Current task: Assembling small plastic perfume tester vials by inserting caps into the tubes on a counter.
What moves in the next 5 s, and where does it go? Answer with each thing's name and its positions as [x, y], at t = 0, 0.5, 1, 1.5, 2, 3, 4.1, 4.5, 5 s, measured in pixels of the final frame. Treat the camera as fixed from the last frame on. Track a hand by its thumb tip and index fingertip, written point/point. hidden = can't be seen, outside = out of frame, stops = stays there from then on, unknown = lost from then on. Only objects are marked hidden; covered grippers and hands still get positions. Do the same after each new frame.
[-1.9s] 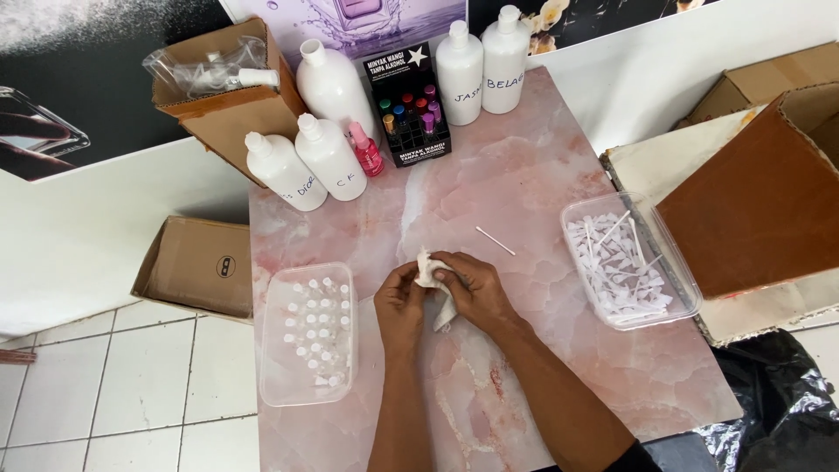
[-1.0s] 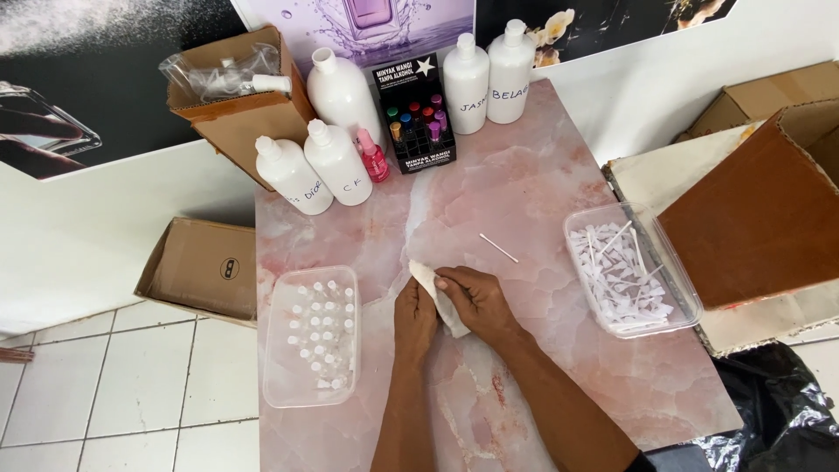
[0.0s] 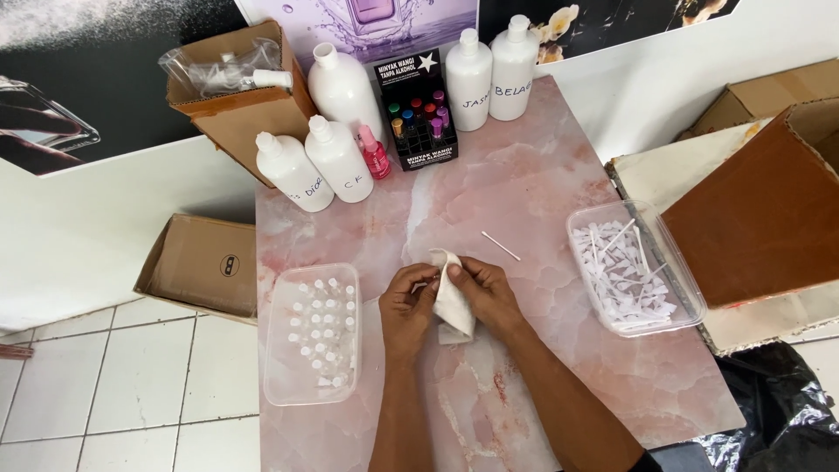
off-white cloth: [451, 299] [446, 301] [456, 300] [445, 302] [449, 299] [450, 290] [446, 278] [433, 279] [426, 279]
left hand: [436, 280]/[435, 271] [428, 278]/[434, 283] [444, 280]/[447, 284] [419, 273]/[426, 275] [433, 275]/[435, 262] [456, 277]/[452, 267] [423, 273]/[440, 283] [413, 266]/[440, 280] [411, 272]/[435, 275]
right hand: [449, 268]/[439, 263] [433, 289]/[430, 273] [459, 264]/[453, 283] [436, 289]/[435, 271] [445, 274]/[439, 266] [451, 267]/[455, 261] [447, 277]/[440, 268] [446, 275]/[444, 250] [435, 312]/[423, 257]

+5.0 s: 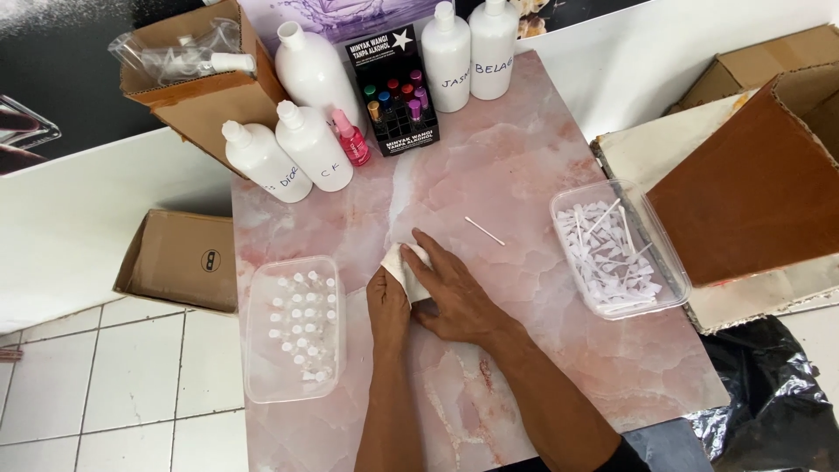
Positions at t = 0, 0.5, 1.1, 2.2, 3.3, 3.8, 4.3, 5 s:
off-white cloth: [406, 271] [453, 255] [440, 251] [445, 280] [432, 303] [455, 288] [443, 293] [430, 284]
small clear vial: hidden [405, 270] [418, 267] [416, 295] [409, 301] [424, 298] [407, 303] [406, 302]
left hand: [392, 264]/[417, 267] [386, 263]/[398, 296] [431, 273]/[415, 254] [425, 293]/[418, 276] [413, 305]/[408, 286] [442, 296]/[427, 279] [436, 300]/[416, 283] [423, 294]/[412, 285]
right hand: [417, 305]/[403, 250] [471, 240]/[462, 256] [422, 264]/[423, 264] [443, 288]/[443, 266] [434, 306]/[422, 313] [438, 297]/[435, 284] [430, 290]/[429, 294] [424, 300]/[423, 292]

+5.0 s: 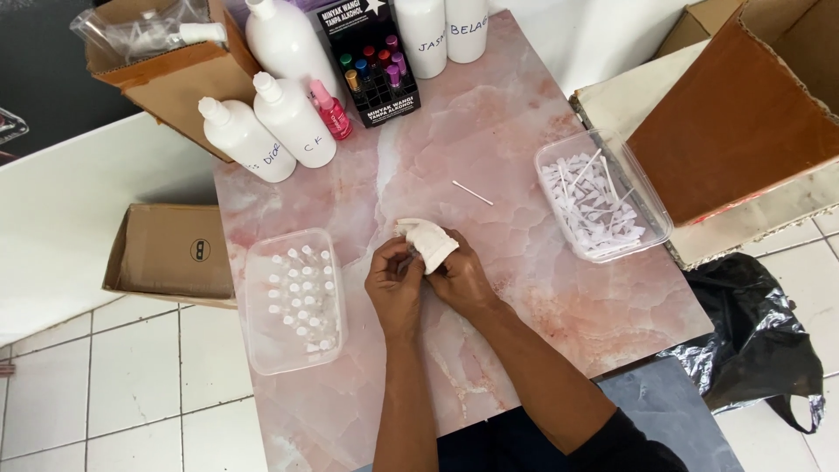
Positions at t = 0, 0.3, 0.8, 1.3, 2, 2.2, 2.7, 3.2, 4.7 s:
off-white cloth: [427, 243] [433, 231] [436, 229] [439, 257] stops
small clear vial: [405, 264] [399, 260] [390, 255] [391, 253] [422, 243] [423, 244] [418, 252] [413, 247] [414, 246]
white cotton swab: [473, 193] [473, 193] [473, 193] [473, 193] [458, 227] [451, 234] [438, 243] [431, 242] [430, 244]
left hand: [421, 254]/[409, 246] [420, 250]/[416, 237] [406, 247]/[392, 234] [408, 245]/[390, 237] [419, 257]/[421, 234] [418, 257]/[423, 233] [432, 256]/[421, 232] [425, 252]/[410, 233] [425, 250]/[409, 231]
right hand: [422, 259]/[421, 251] [435, 251]/[435, 262] [428, 245]/[421, 235] [441, 239]/[451, 218] [474, 219]/[472, 224] [470, 224]/[469, 229] [456, 233]/[452, 237] [453, 232]/[443, 236] [448, 235]/[443, 244]

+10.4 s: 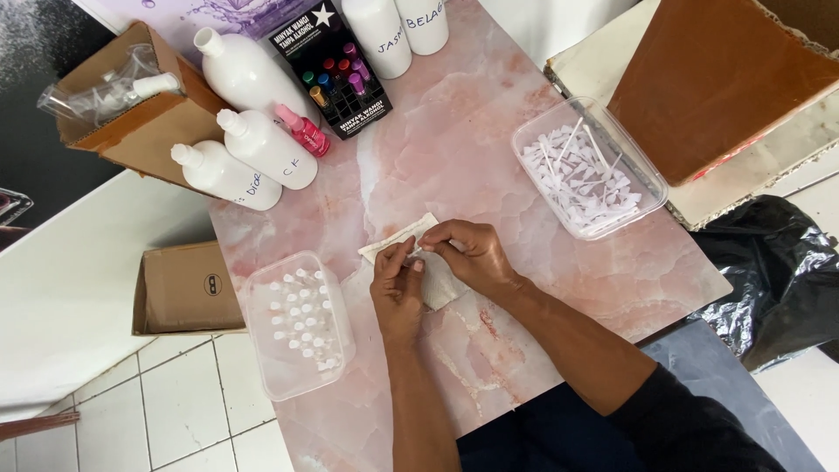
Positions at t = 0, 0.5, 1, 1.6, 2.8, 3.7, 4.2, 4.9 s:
left hand: [417, 262]/[410, 239] [415, 260]/[402, 244] [413, 259]/[401, 246] [434, 261]/[418, 244] [403, 257]/[404, 247] [403, 257]/[404, 247] [414, 260]/[404, 249] [403, 259]/[392, 246]
right hand: [421, 245]/[423, 239] [425, 237]/[426, 229] [437, 216]/[442, 213] [426, 234]/[426, 222] [422, 240]/[423, 231] [420, 236]/[416, 230] [429, 227]/[429, 219] [432, 241]/[421, 225]

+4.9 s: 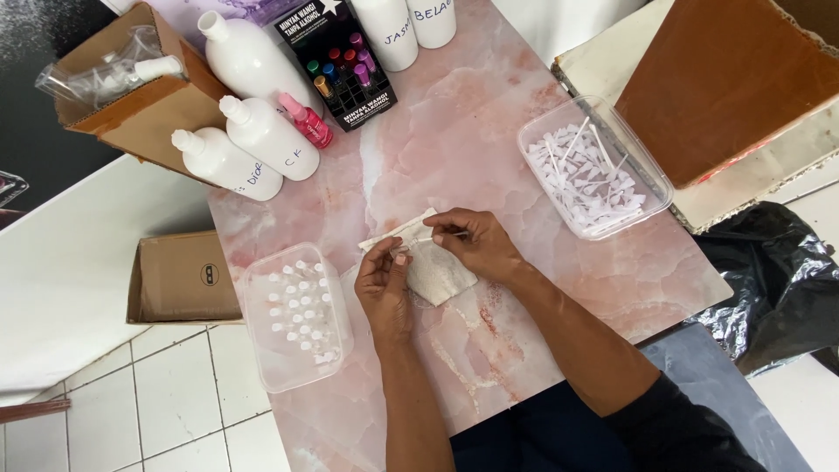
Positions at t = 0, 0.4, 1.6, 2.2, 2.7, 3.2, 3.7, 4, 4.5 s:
right hand: [435, 236]/[424, 220] [430, 239]/[425, 230] [442, 219]/[437, 213] [431, 234]/[425, 237] [431, 241]/[421, 247] [429, 240]/[420, 246] [430, 243]/[425, 247] [431, 233]/[422, 240] [434, 231]/[425, 236]

